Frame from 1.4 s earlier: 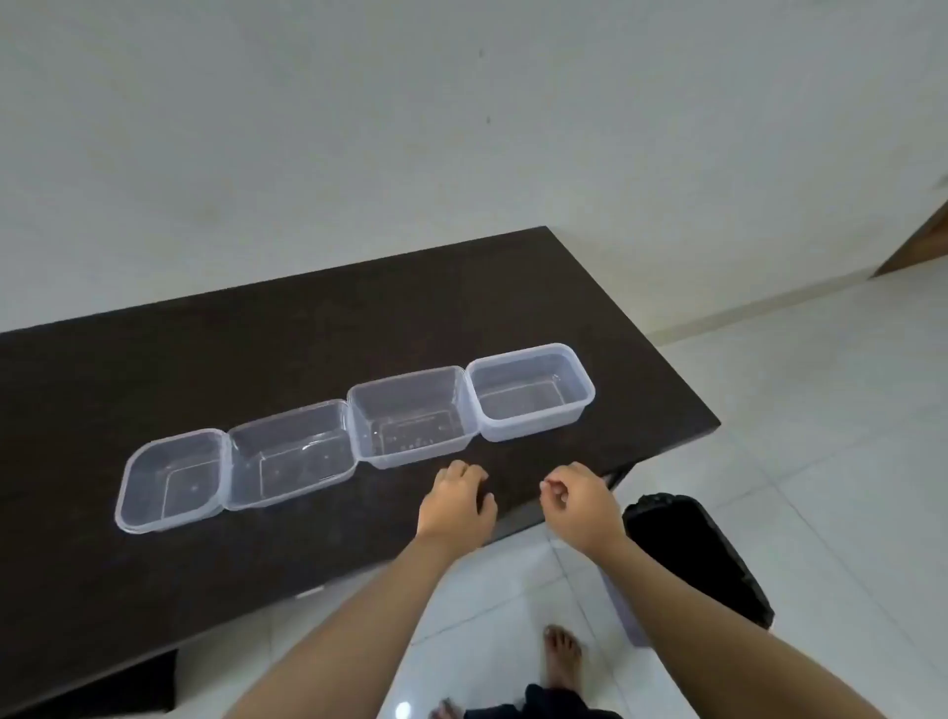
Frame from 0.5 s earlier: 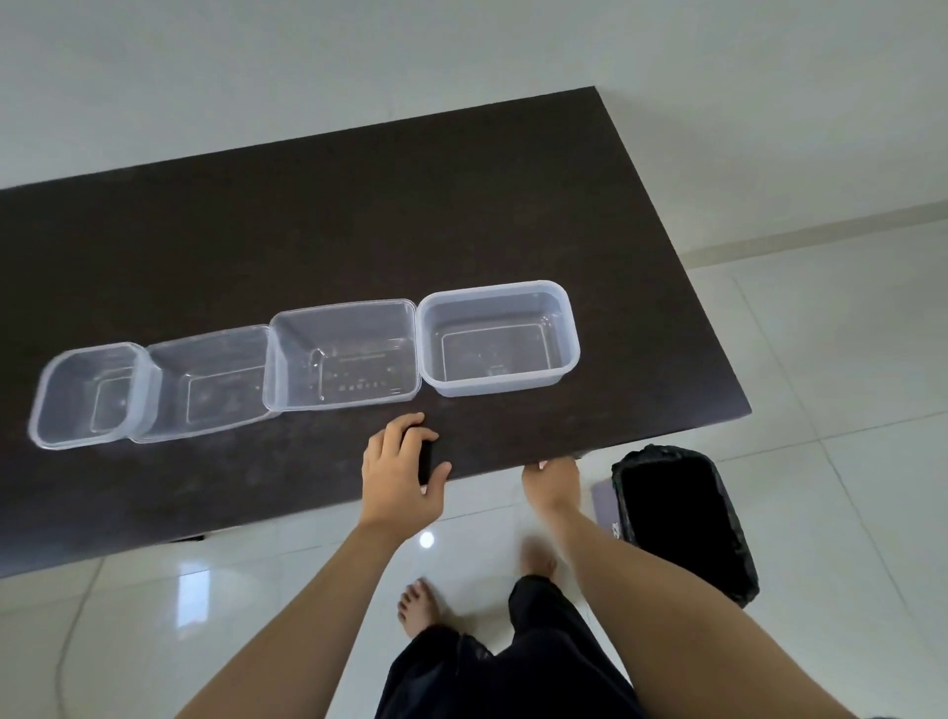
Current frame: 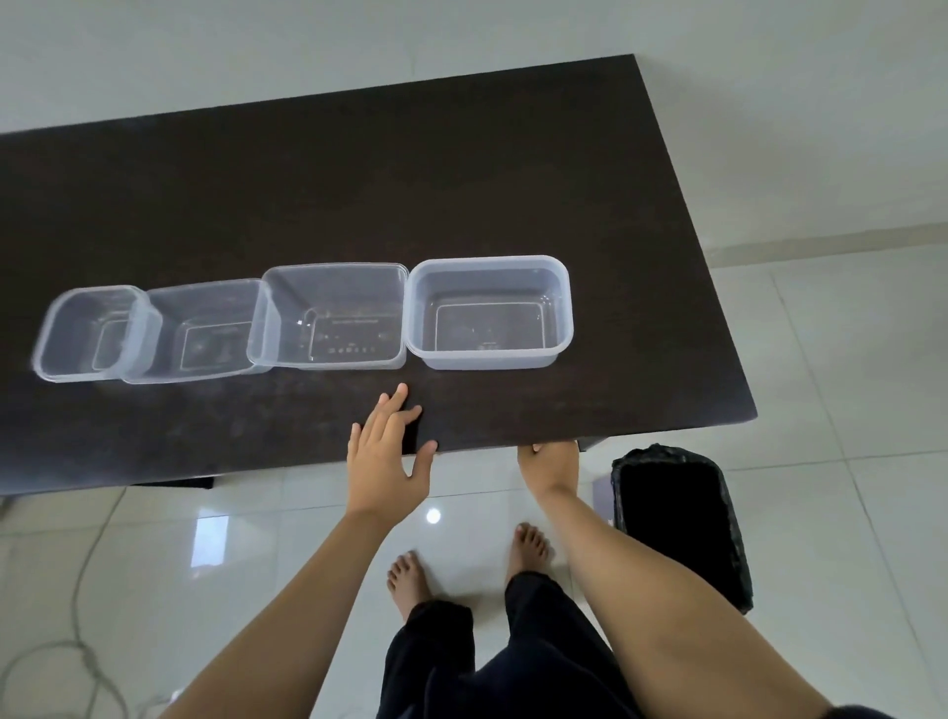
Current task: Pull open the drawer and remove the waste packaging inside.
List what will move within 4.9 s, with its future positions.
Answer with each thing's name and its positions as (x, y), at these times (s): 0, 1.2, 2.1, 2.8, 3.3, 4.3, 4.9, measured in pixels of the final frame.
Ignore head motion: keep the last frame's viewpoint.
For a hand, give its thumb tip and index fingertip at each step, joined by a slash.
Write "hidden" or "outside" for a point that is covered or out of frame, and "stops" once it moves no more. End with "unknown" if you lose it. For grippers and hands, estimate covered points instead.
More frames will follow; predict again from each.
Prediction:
black drawer with wooden knob: hidden (557, 451) (555, 514) (552, 530) stops
bunch of clear and purple plastic packaging: hidden (519, 492) (519, 492) (519, 492) (525, 495) (515, 519) (516, 518)
left hand: (430, 441)/(421, 412) (443, 503)/(417, 450) (451, 615)/(418, 568) (483, 590)/(456, 548) (524, 531)/(486, 446) (519, 599)/(502, 499) (493, 533)/(463, 480)
right hand: (527, 438)/(527, 449) (538, 494)/(544, 506) (552, 614)/(559, 618) (574, 584)/(591, 576) (521, 529)/(581, 452) (523, 526)/(535, 518) (543, 531)/(571, 472)

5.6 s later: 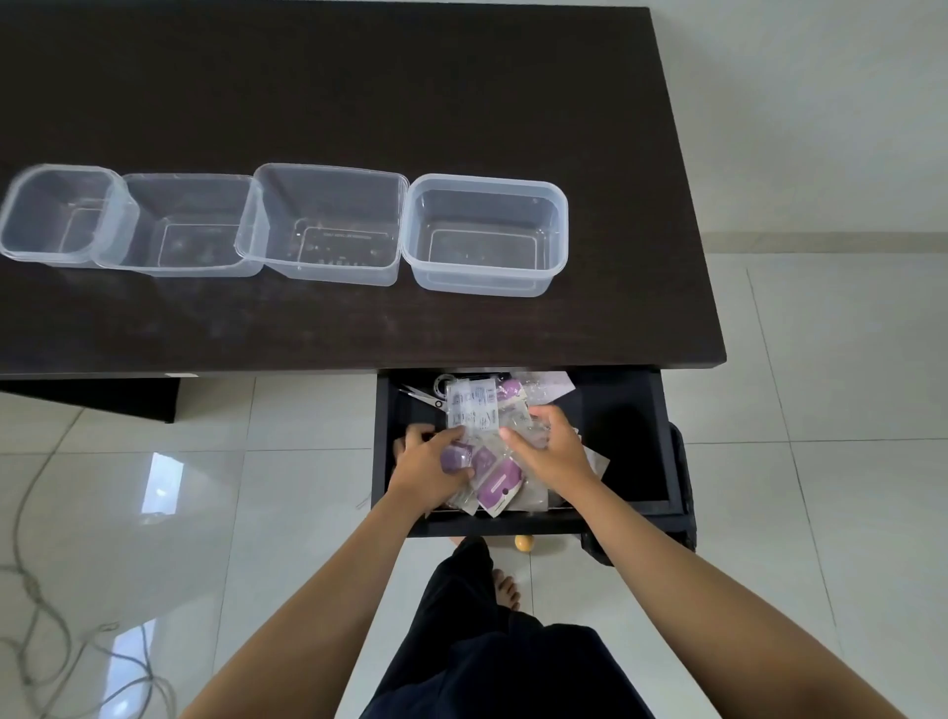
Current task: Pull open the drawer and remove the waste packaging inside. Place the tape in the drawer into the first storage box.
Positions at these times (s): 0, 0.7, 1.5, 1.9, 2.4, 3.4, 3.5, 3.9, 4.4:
bunch of clear and purple plastic packaging: (486, 448) (494, 442) (701, 470) (851, 512) (808, 532) (692, 522) (692, 522) hidden hidden
left hand: (470, 469)/(462, 427) (487, 477)/(476, 443) (691, 501)/(678, 463) (832, 531)/(820, 490) (792, 547)/(784, 515) (692, 542)/(664, 501) (695, 557)/(668, 517) (564, 544)/(546, 518) (471, 539)/(468, 509)
right hand: (500, 431)/(524, 410) (503, 458)/(515, 416) (703, 491)/(702, 449) (841, 524)/(852, 482) (815, 538)/(827, 513) (711, 493)/(703, 477) (722, 488)/(713, 472) (626, 518)/(621, 493) (582, 533)/(578, 515)

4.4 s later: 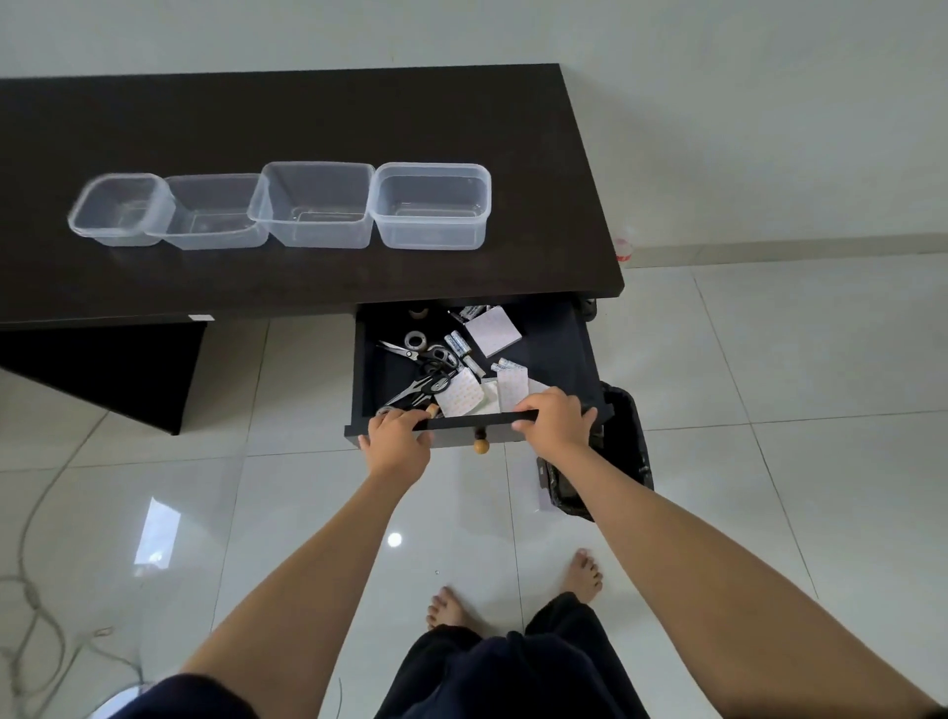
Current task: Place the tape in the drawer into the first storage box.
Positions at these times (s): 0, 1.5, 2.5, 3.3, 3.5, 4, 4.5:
large black-handled scissors: (419, 356) (409, 373) (408, 358) (440, 372) (443, 374) (455, 397) (480, 384)
white patterned paper pad: (459, 393) (459, 393) (459, 393) (459, 393) (458, 407) (497, 371) (511, 374)
left hand: (427, 431)/(426, 413) (407, 416)/(408, 401) (398, 393)/(411, 379) (408, 376)/(419, 366) (423, 386)/(424, 375) (433, 414)/(437, 395) (458, 393)/(465, 382)
right hand: (516, 421)/(514, 409) (434, 393)/(424, 372) (437, 410)/(439, 384) (474, 386)/(479, 368) (463, 426)/(470, 391) (508, 394)/(506, 362) (506, 376)/(503, 357)

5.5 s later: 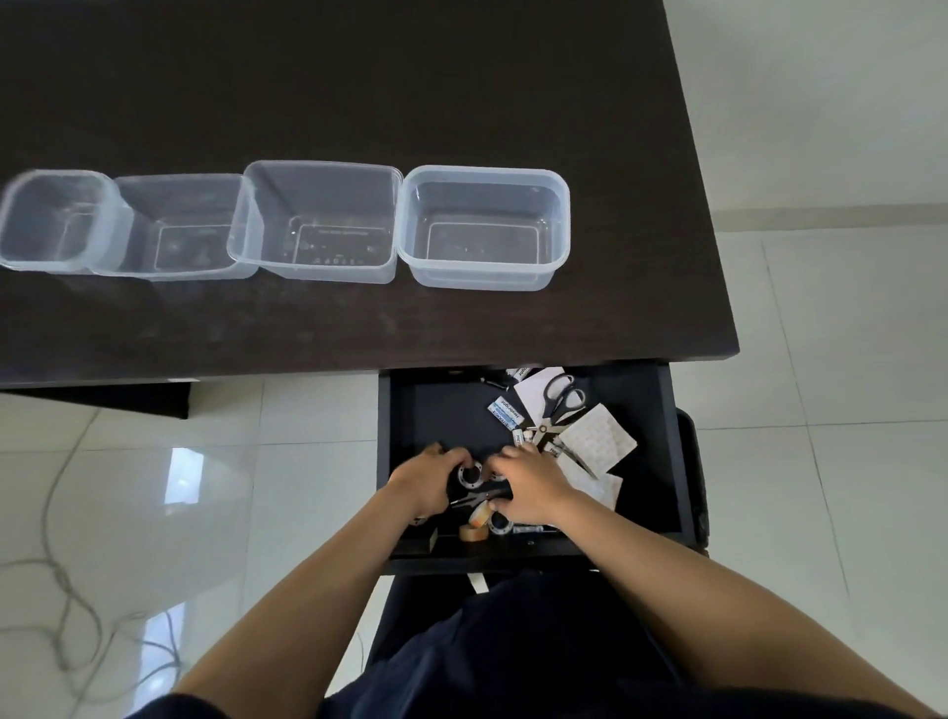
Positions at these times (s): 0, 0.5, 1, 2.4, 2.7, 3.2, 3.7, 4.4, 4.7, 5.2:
pair of small yellow tape rolls: (467, 474) (447, 485) (451, 481) outside (12, 242) (64, 235) (73, 224) stops
small orange tape roll: (481, 513) (487, 514) (492, 475) (36, 313) (45, 224) (88, 213) (100, 253) stops
left hand: (437, 490)/(468, 463) (411, 503)/(455, 464) (436, 482)/(450, 467) outside outside outside/(15, 200) (46, 386)/(61, 359) (373, 485)/(384, 458) (436, 455)/(438, 421) (459, 425)/(459, 383)
right hand: (490, 502)/(487, 476) (495, 505)/(482, 499) (504, 479)/(491, 472) (2, 337)/outside (15, 230)/(5, 221) (72, 206)/(36, 197) (123, 382)/(99, 364) (466, 492)/(450, 474) (502, 525)/(491, 514) (490, 529)/(480, 522)

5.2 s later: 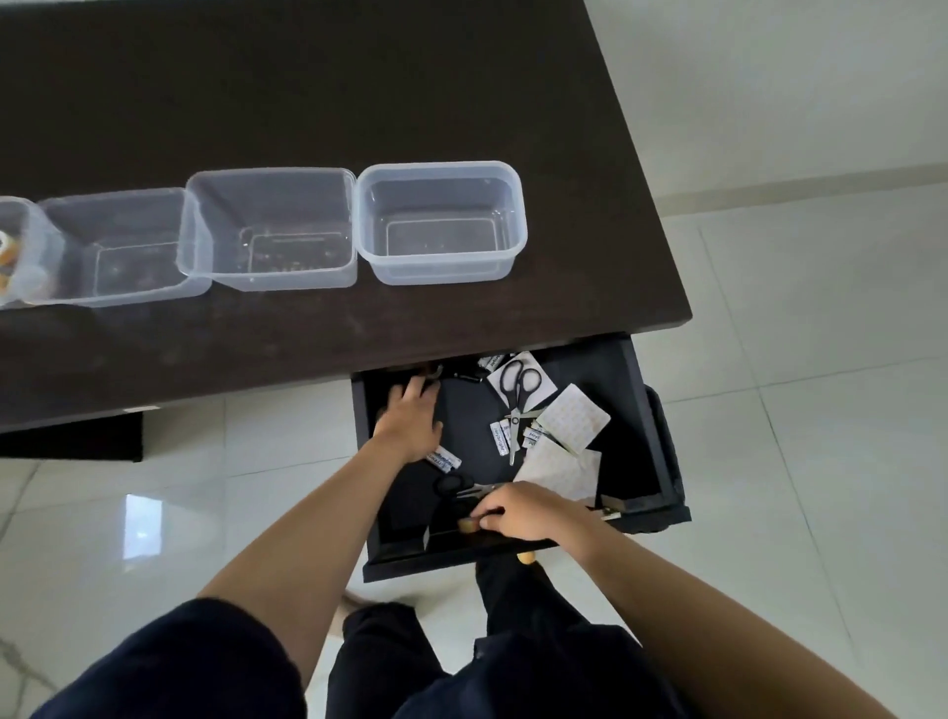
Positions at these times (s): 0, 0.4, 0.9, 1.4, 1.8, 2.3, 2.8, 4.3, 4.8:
pair of yellowish tape rolls with white cores: hidden hidden hidden hidden hidden (539, 463) (547, 465) outside outside
small amber tape roll: (470, 523) (490, 524) (586, 468) hidden hidden hidden (599, 440) outside outside
left hand: (439, 421)/(434, 380) (443, 457)/(447, 446) (461, 490)/(464, 474) (466, 464)/(482, 452) (482, 473)/(500, 464) (526, 477)/(547, 468) (541, 476)/(546, 468) outside outside
right hand: (482, 518)/(472, 514) (498, 521)/(500, 527) (568, 452)/(577, 459) (558, 444)/(557, 446) (544, 485)/(546, 470) (556, 468)/(552, 441) (576, 451)/(577, 426) outside outside

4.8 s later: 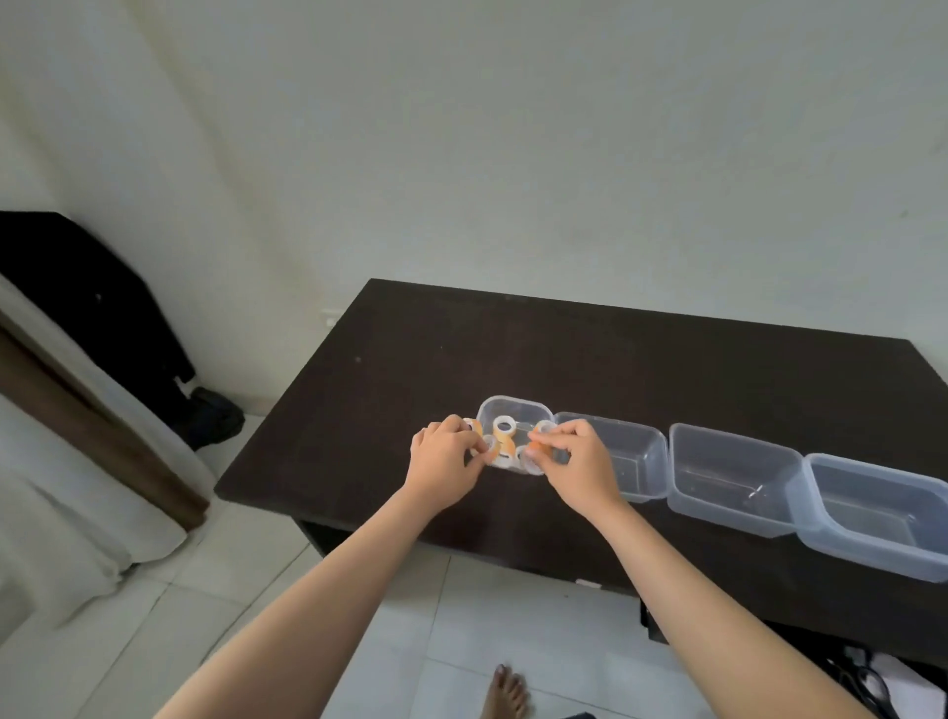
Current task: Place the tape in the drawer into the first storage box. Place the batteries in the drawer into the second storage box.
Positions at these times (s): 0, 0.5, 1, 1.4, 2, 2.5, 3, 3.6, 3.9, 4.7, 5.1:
large black-handled scissors: (862, 683) (862, 683) (862, 683) (862, 683) (862, 683) (862, 683) (862, 683) outside (795, 709) (806, 712) (806, 712)
pair of yellowish tape rolls with white cores: (474, 434) (503, 426) stops
small amber tape roll: (542, 437) (529, 421) (527, 431) (527, 433) (527, 433) (527, 433) hidden hidden hidden hidden hidden
left hand: (490, 451)/(484, 449) (500, 427)/(508, 427) (495, 438)/(498, 420) (517, 542)/(516, 505) outside/(737, 715) outside outside outside/(860, 711) outside/(795, 701) outside/(785, 701) outside/(783, 700)
right hand: (528, 449)/(530, 434) (518, 430)/(512, 419) (531, 434)/(528, 411) (562, 537)/(558, 505) outside outside outside outside outside outside outside

